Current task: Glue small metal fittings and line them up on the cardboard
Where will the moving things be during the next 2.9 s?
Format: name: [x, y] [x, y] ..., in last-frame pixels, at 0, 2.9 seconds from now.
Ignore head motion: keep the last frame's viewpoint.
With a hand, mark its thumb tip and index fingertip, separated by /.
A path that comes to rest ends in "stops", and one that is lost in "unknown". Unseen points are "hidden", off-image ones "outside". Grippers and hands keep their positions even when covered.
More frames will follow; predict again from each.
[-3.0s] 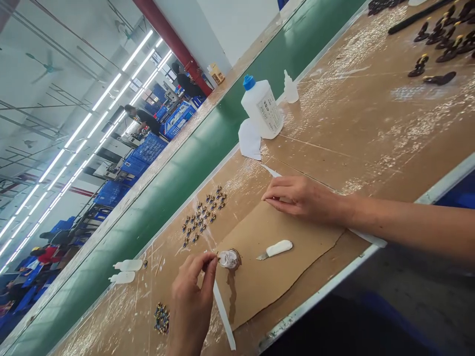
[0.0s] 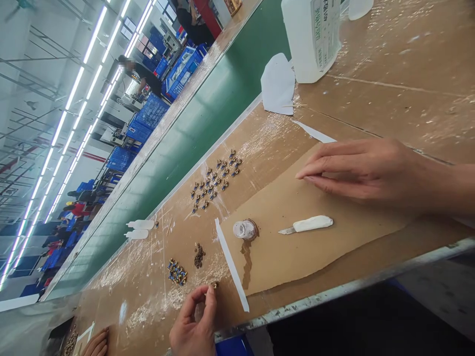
right hand: [315, 179]/[302, 182] [302, 297]/[267, 298]

